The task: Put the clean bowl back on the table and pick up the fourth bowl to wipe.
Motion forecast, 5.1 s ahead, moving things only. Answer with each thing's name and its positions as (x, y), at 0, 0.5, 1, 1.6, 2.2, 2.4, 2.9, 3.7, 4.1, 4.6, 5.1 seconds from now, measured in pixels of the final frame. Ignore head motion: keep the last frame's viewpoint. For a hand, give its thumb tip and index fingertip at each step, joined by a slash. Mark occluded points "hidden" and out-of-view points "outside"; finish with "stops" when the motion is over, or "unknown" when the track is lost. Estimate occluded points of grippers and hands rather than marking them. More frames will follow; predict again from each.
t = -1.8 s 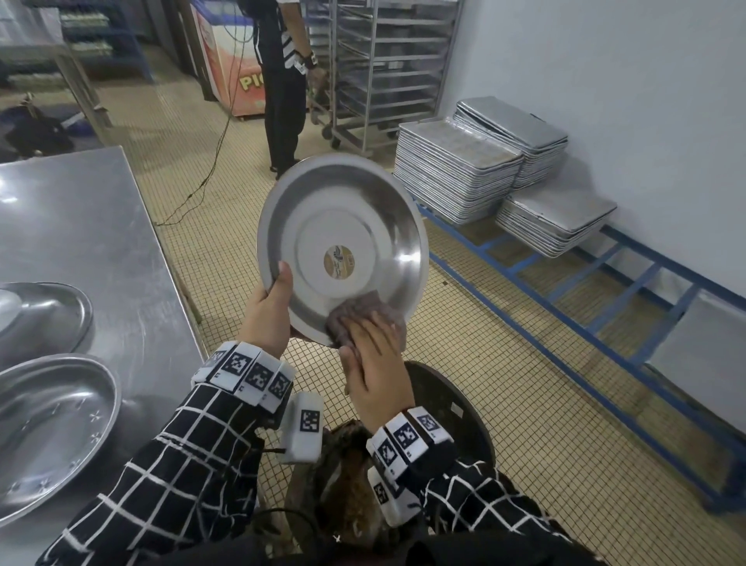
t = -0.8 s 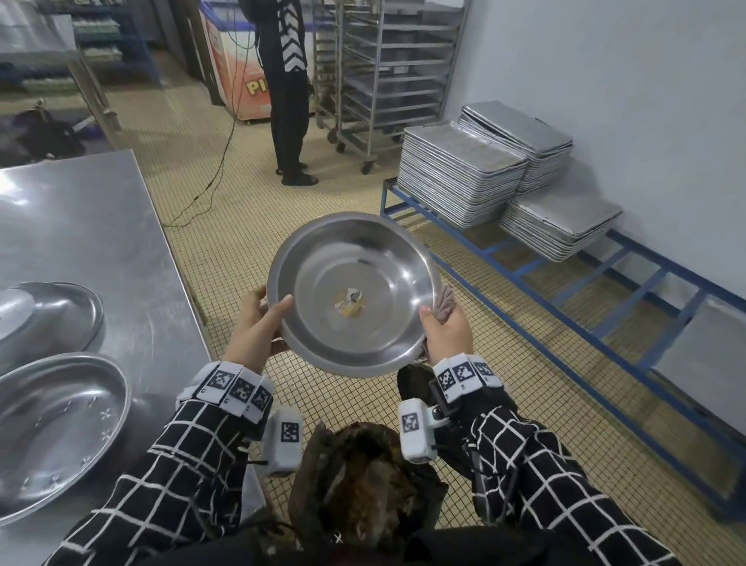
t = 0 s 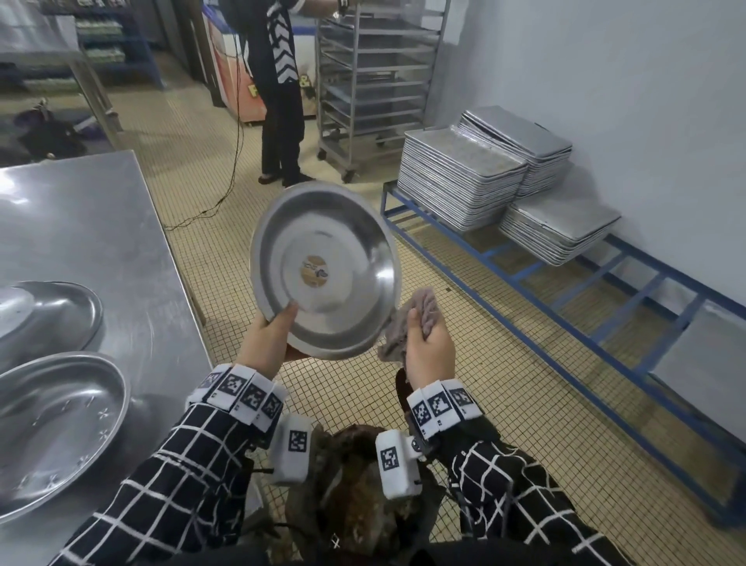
steel bowl with sticker: (325, 270) (344, 289) (341, 272) (340, 303) (330, 260) (312, 228) (313, 282) (316, 287) (331, 302) (344, 312) (353, 333)
grey-brown cloth: (411, 319) (353, 332) (355, 331) (431, 279) (422, 298) (412, 284) (378, 298) (356, 331) (403, 297) (435, 308) (444, 310)
left hand: (295, 299)/(301, 305) (287, 281)/(298, 308) (284, 273)/(297, 303) (282, 300)/(287, 314) (316, 309)/(308, 300) (335, 306)/(323, 300) (263, 285)/(276, 292) (255, 280)/(268, 296) (270, 292)/(283, 308) (281, 303)/(292, 319) (281, 305)/(312, 311)
right hand: (407, 307)/(403, 313) (341, 373)/(337, 341) (339, 361)/(335, 348) (418, 284)/(419, 285) (393, 297)/(403, 291) (385, 280)/(400, 269) (370, 307)/(366, 302) (347, 353)/(340, 336) (398, 319)/(413, 283) (420, 307)/(420, 318) (429, 314)/(429, 316)

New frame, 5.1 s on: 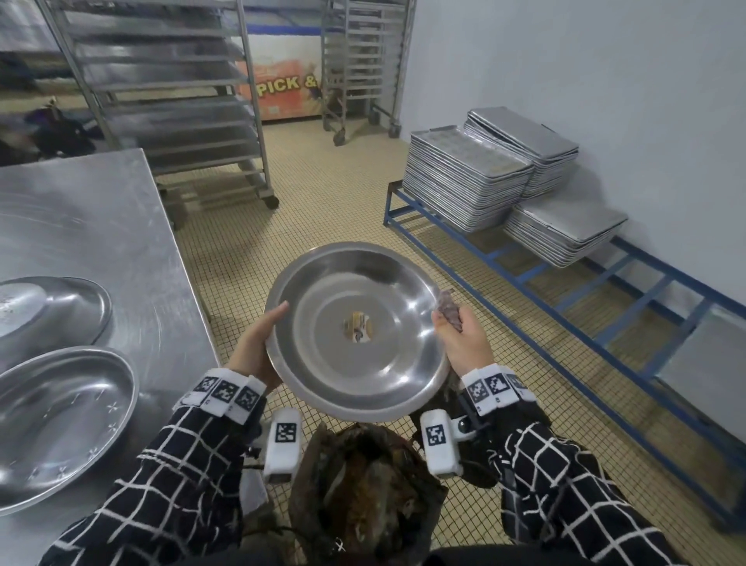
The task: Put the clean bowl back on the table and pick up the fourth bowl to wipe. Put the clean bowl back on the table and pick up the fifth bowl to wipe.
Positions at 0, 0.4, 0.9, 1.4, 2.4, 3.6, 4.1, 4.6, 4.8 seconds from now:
steel bowl with sticker: (358, 330) (359, 307) (360, 316) (361, 287) (340, 280) outside outside outside outside
grey-brown cloth: (449, 309) (448, 314) (451, 309) (441, 314) (415, 315) (97, 393) outside outside outside
left hand: (288, 302)/(318, 308) (294, 301)/(318, 312) (288, 294)/(312, 301) (336, 324)/(348, 329) (322, 326)/(338, 335) outside unknown
right hand: (434, 312)/(433, 314) (435, 315)/(435, 319) (432, 311)/(433, 309) (426, 307)/(431, 313) (397, 308)/(405, 312) (63, 418)/(91, 393) outside outside outside

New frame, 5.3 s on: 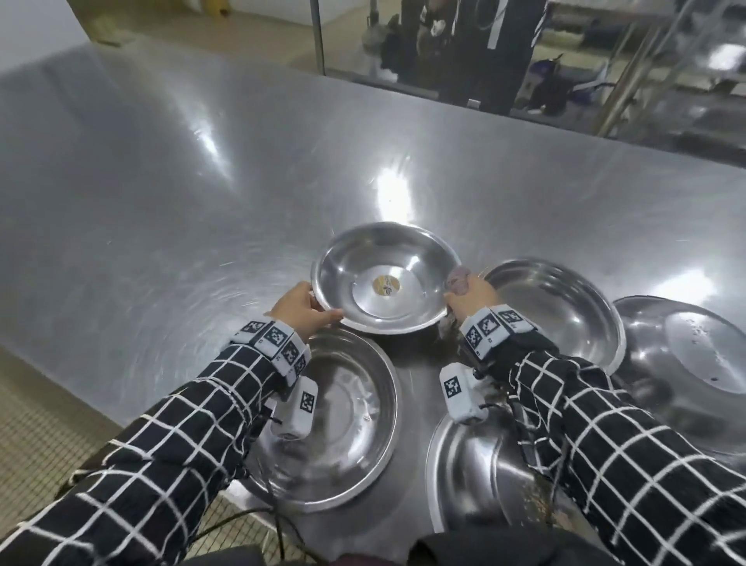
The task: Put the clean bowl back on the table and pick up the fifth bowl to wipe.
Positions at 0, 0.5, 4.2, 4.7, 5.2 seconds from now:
grey-brown cloth: (458, 281) (478, 284) hidden hidden outside
steel bowl with crumbs on its base: (688, 368) (688, 368) outside outside outside
left hand: (344, 314)/(325, 297) (348, 299)/(327, 281) unknown
right hand: (452, 292)/(454, 293) (479, 287)/(471, 287) unknown

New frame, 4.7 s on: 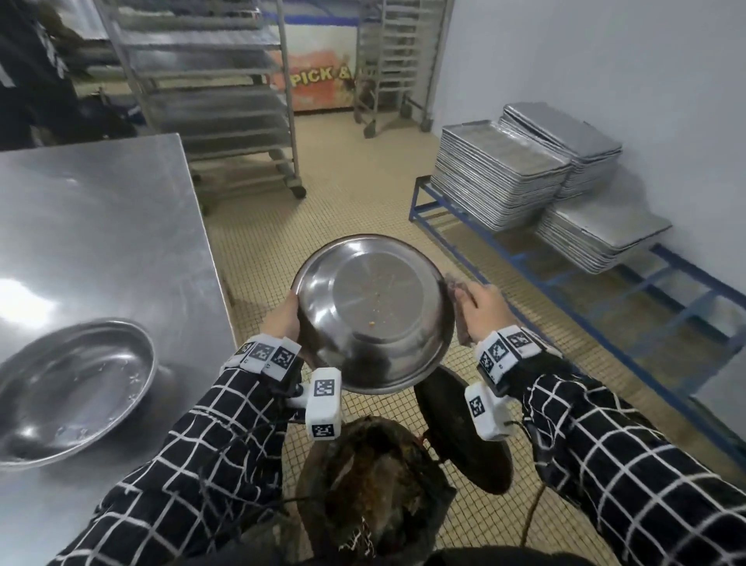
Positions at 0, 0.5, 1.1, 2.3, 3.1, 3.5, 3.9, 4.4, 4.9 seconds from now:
grey-brown cloth: (459, 301) (365, 250) (387, 273) (410, 271) (394, 288) (426, 267) (396, 310) (423, 317) (396, 257)
steel bowl with crumbs on its base: (372, 312) (335, 303) (333, 301) (351, 270) (358, 288) (368, 309) (366, 341) (369, 332) (369, 329)
right hand: (462, 290)/(460, 295) (370, 281)/(358, 259) (385, 268)/(379, 256) (391, 297)/(409, 264) (373, 315)/(387, 277) (415, 291)/(426, 264) (387, 321)/(390, 303) (431, 308)/(426, 306) (381, 287)/(382, 263)

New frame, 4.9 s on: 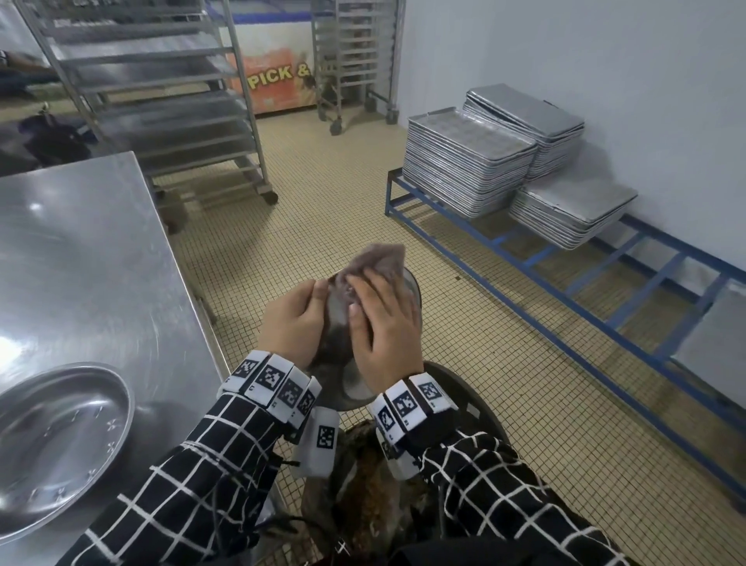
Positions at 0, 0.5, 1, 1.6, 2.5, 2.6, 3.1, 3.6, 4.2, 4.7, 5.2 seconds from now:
grey-brown cloth: (375, 266) (418, 296) (428, 309) (418, 318) (414, 320) (424, 330) (405, 279) (451, 331) (400, 306) (358, 310) (419, 320)
steel bowl with crumbs on its base: (356, 344) (357, 333) (366, 334) (378, 368) (374, 346) (372, 347) (371, 345) (373, 355) (378, 374) (379, 349) (361, 349)
left hand: (323, 280)/(327, 310) (313, 282)/(314, 312) (313, 281)/(325, 305) (351, 320)/(357, 316) (345, 292)/(342, 316) (339, 294)/(337, 318) (341, 293)/(342, 315) (315, 304)/(322, 323) (353, 318)/(357, 329) (335, 299)/(343, 322) (315, 298)/(326, 325)
right hand: (363, 299)/(361, 273) (417, 302)/(418, 297) (438, 306)/(432, 298) (419, 309)/(420, 324) (425, 309)/(424, 297) (433, 324)/(430, 312) (378, 306)/(389, 281) (453, 334)/(442, 329) (404, 309)/(405, 317) (358, 332)/(367, 304) (420, 321)/(416, 318)

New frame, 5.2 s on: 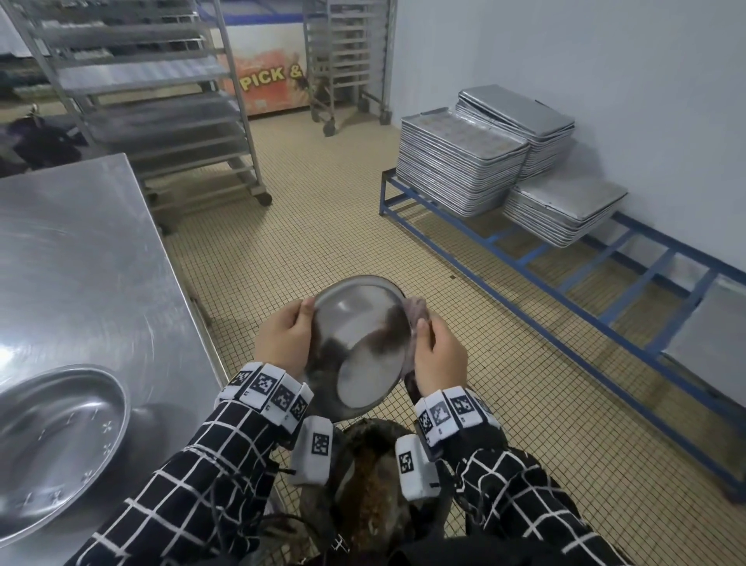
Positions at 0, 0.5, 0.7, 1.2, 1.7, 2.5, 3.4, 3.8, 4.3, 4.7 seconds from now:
grey-brown cloth: (415, 317) (401, 286) (423, 316) (440, 308) (387, 286) (416, 300) (439, 308) (408, 314) (363, 289) (428, 327)
steel bowl with crumbs on its base: (358, 347) (357, 348) (361, 351) (367, 344) (367, 355) (353, 335) (361, 332) (372, 369) (372, 345) (369, 339)
left hand: (312, 296)/(322, 323) (319, 292)/(330, 322) (311, 297)/(320, 330) (310, 316)/(312, 307) (342, 307)/(341, 330) (305, 291)/(318, 314) (290, 292)/(308, 303) (340, 324)/(346, 325) (330, 295)/(344, 312) (317, 283)/(330, 318)
right hand: (416, 318)/(412, 315) (391, 303)/(400, 289) (422, 319)/(419, 321) (440, 300)/(431, 303) (392, 290)/(390, 288) (417, 308)/(419, 297) (444, 308)/(435, 306) (408, 304)/(402, 308) (360, 319)/(365, 298) (441, 323)/(429, 324)

